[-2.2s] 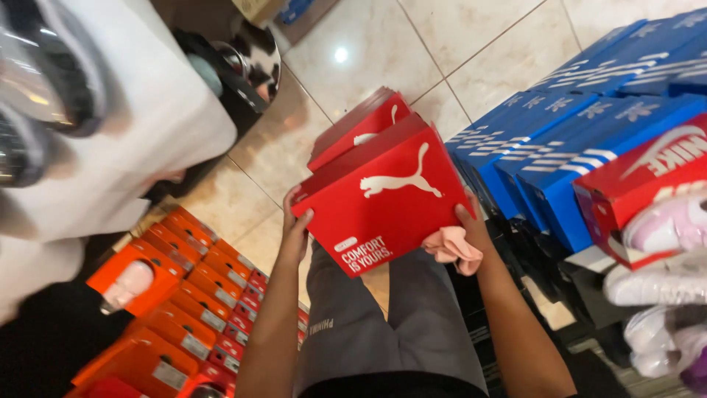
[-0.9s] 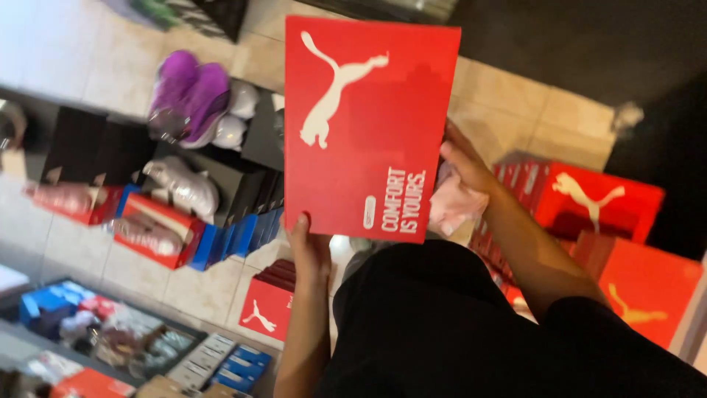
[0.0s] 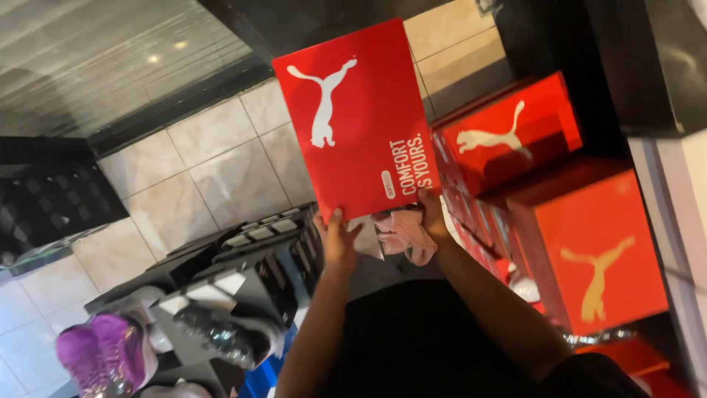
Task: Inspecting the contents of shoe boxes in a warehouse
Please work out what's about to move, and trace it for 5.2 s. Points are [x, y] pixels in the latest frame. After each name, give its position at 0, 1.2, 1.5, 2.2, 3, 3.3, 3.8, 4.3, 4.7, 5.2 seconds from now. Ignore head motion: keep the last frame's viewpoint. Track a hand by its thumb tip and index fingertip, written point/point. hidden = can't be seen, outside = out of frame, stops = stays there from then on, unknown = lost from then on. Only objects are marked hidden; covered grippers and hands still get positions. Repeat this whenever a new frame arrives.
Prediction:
red Puma shoe box: [356, 122] [399, 77] [401, 66] [419, 78] [419, 78] [419, 78] [419, 78] hidden hidden hidden
red Puma shoe box: [357, 373] [357, 373] [357, 373] [357, 373] [357, 373] [357, 373] [357, 373] [357, 373] [357, 373] [322, 367]
pink cloth: [404, 234] [387, 211] [392, 189] [390, 192] [389, 180] [428, 200] [524, 377] outside [318, 364] [300, 346]
left hand: [337, 206]/[329, 204] [369, 146]/[352, 144] [376, 147]/[362, 141] [377, 151]/[365, 143] [371, 173]/[363, 164] [413, 199]/[402, 185] [506, 393]/[473, 369] [390, 355]/[386, 349] [365, 334]/[375, 324] [364, 328]/[372, 318]
right hand: [421, 190]/[413, 186] [406, 178]/[422, 180] [408, 166]/[416, 166] [410, 179]/[434, 181] [399, 194]/[390, 160] [429, 209]/[417, 190] [525, 385]/[509, 371] outside [341, 359]/[319, 365] [319, 345]/[304, 354]

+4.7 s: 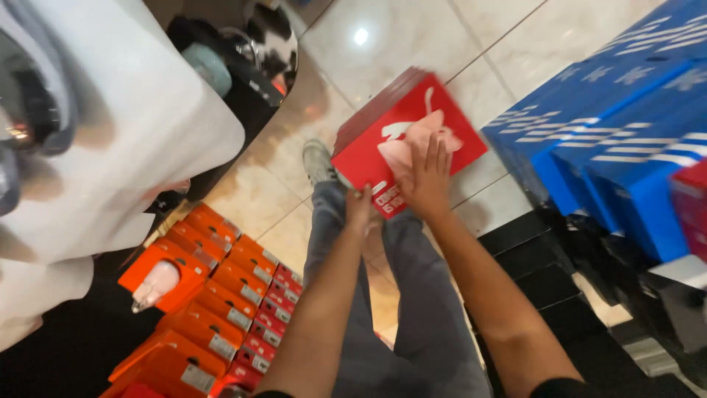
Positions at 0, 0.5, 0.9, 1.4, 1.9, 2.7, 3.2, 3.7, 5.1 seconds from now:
red Puma shoe box: [409, 146] [407, 139] [416, 136] [411, 135] [409, 134] [400, 143] [403, 145] [418, 141] [472, 165]
pink cloth: [418, 144] [449, 136] [346, 135] [343, 151] [403, 146] [453, 128] [442, 105] [483, 162] [468, 210]
left hand: [368, 181]/[355, 184] [364, 174]/[358, 180] [374, 182]/[365, 176] [355, 167]/[357, 174] [371, 172]/[357, 174] [353, 173]/[343, 176] [354, 171]/[342, 175] [351, 174]/[339, 177] [381, 194]/[374, 146]
right hand: [398, 174]/[415, 142] [419, 146]/[431, 122] [336, 147]/[342, 139] [341, 153]/[340, 146] [390, 175]/[389, 152] [450, 129]/[464, 109] [449, 96]/[458, 98] [469, 156]/[479, 146] [467, 199]/[474, 188]

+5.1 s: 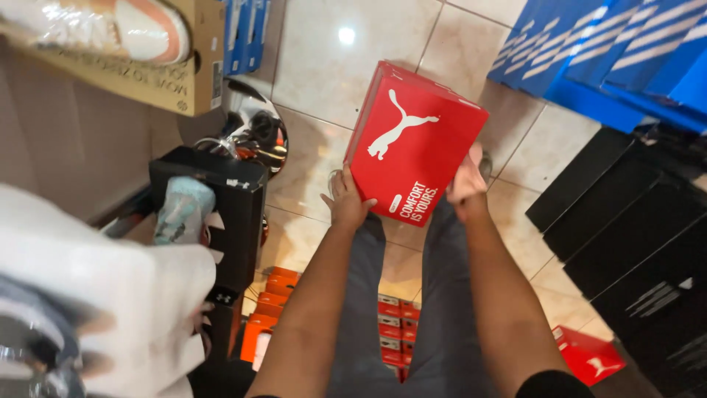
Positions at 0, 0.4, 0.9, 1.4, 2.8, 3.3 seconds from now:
red Puma shoe box: [414, 146] [401, 164] [359, 137] [348, 131] [361, 136] [397, 140]
pink cloth: [468, 175] [469, 171] [313, 145] [320, 122] [359, 203] [453, 206]
left hand: [374, 203]/[343, 166] [378, 213]/[369, 179] [270, 176]/[257, 151] [260, 177]/[250, 151] [305, 200]/[290, 169] [364, 163]/[342, 139]
right hand: [462, 164]/[461, 150] [459, 149]/[439, 140] [314, 134]/[335, 105] [313, 122]/[345, 85] [368, 198]/[359, 187] [438, 180]/[441, 155]

